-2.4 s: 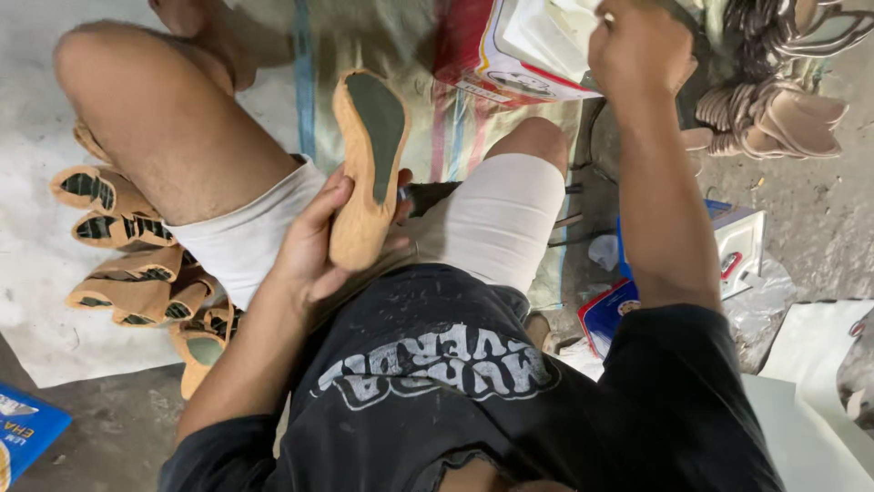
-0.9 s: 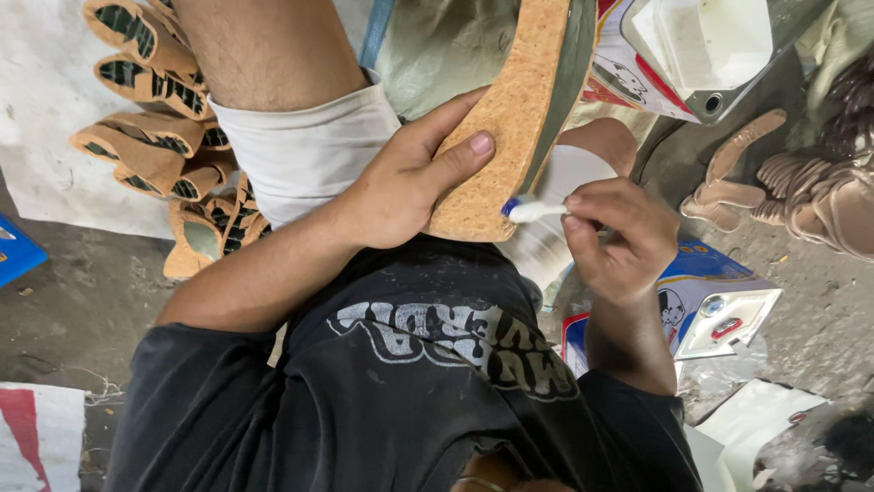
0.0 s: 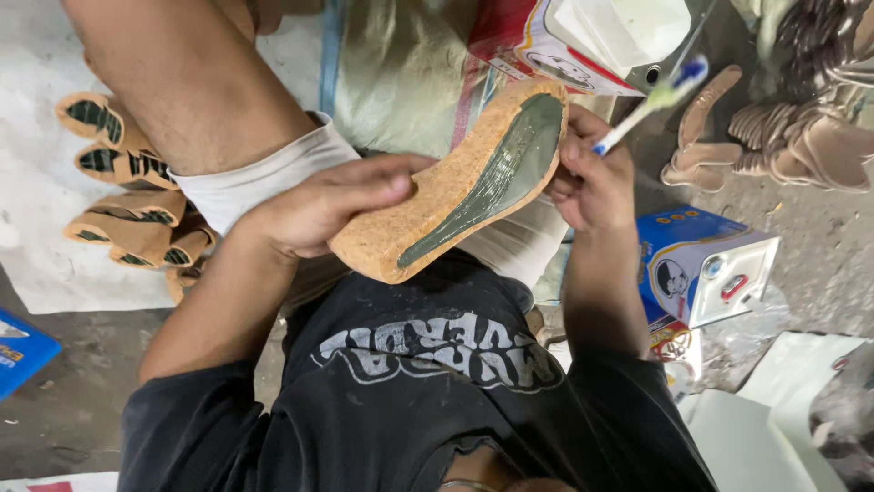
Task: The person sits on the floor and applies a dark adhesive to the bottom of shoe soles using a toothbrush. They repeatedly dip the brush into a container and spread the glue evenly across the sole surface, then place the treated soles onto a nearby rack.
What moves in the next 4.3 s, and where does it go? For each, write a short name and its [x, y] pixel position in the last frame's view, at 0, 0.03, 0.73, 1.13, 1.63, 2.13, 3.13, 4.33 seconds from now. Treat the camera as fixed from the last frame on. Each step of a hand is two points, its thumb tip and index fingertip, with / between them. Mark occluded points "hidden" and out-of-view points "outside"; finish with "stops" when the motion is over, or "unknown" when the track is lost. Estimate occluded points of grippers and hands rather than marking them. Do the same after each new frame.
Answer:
cork wedge shoe sole: [457, 180] [458, 177] [350, 101] [361, 125] [408, 125] [395, 110] [409, 116] [446, 123]
white and blue toothbrush: [645, 108] [647, 98] [550, 168] [510, 152] [528, 118] [504, 146] [716, 15] [491, 214]
left hand: [395, 173]/[443, 168] [391, 167]/[440, 161] [325, 179]/[340, 4] [363, 199]/[411, 63] [364, 154]/[434, 111] [333, 116]/[421, 83] [363, 93]/[430, 99] [407, 119]/[405, 51]
right hand: [581, 147]/[557, 113] [577, 144]/[551, 113] [553, 179]/[575, 159] [513, 162]/[526, 146] [543, 123]/[553, 110] [516, 146]/[522, 135] [725, 27]/[724, 7] [506, 206]/[507, 199]

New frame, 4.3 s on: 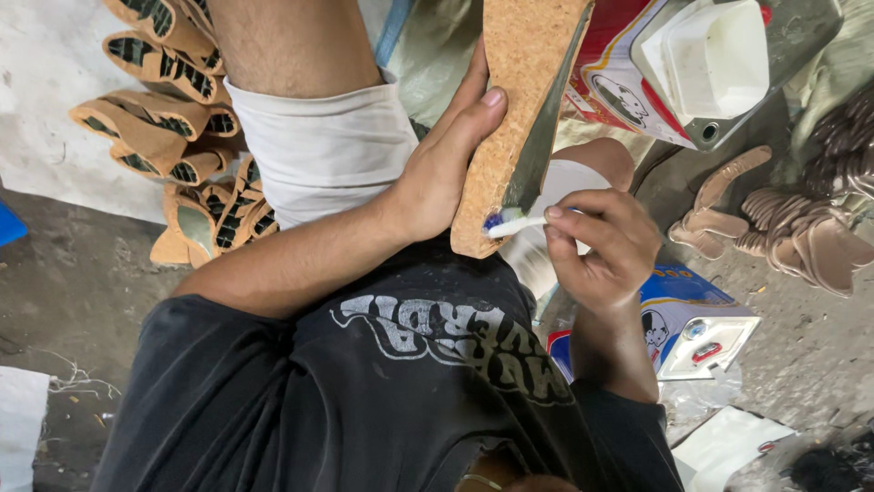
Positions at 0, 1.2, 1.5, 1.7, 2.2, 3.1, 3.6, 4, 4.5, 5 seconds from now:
cork wedge shoe sole: [526, 116] [492, 147] [507, 176] [584, 101] [561, 125] [551, 186] [556, 198] [561, 208] [558, 181] outside
white and blue toothbrush: [538, 220] [697, 236] [714, 193] [752, 191] [658, 154] [607, 185] [598, 194] [616, 217] outside [859, 106]
left hand: [494, 100]/[505, 29] [466, 84]/[531, 138] [492, 86]/[543, 173] [423, 42]/[512, 17] [509, 200]/[535, 97] [520, 234]/[552, 123] [518, 236]/[557, 121] [520, 233]/[559, 123] [468, 148]/[543, 31] outside
right hand: [553, 216]/[561, 210] [616, 203]/[666, 165] [611, 210]/[644, 137] [658, 178]/[670, 124] [664, 177]/[683, 169] [625, 182]/[640, 174] [625, 190]/[635, 179] [646, 203]/[652, 194] [811, 269]/[776, 213] [687, 164]/[704, 14]

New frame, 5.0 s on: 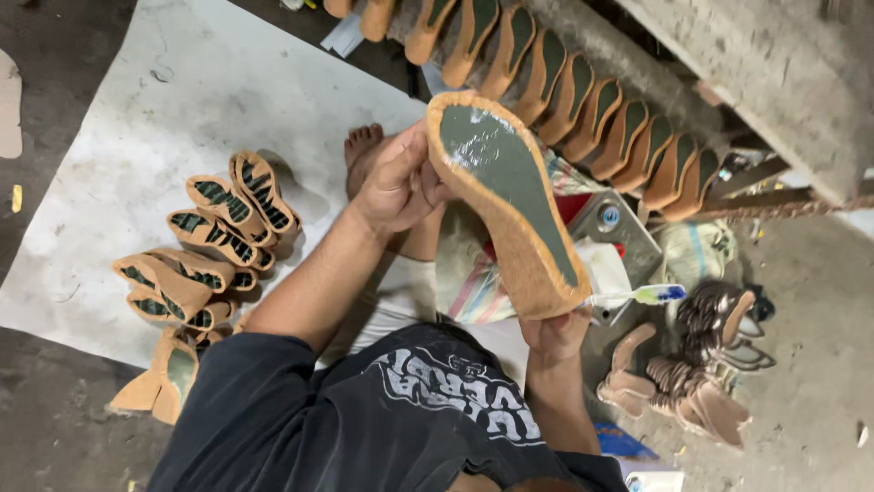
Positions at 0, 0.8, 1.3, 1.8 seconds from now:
white and blue toothbrush: [628, 297] [530, 196] [530, 209] [569, 221]
right hand: [563, 319]/[559, 252] [484, 186]/[536, 138] [494, 202]/[535, 165] [523, 210]/[565, 186]

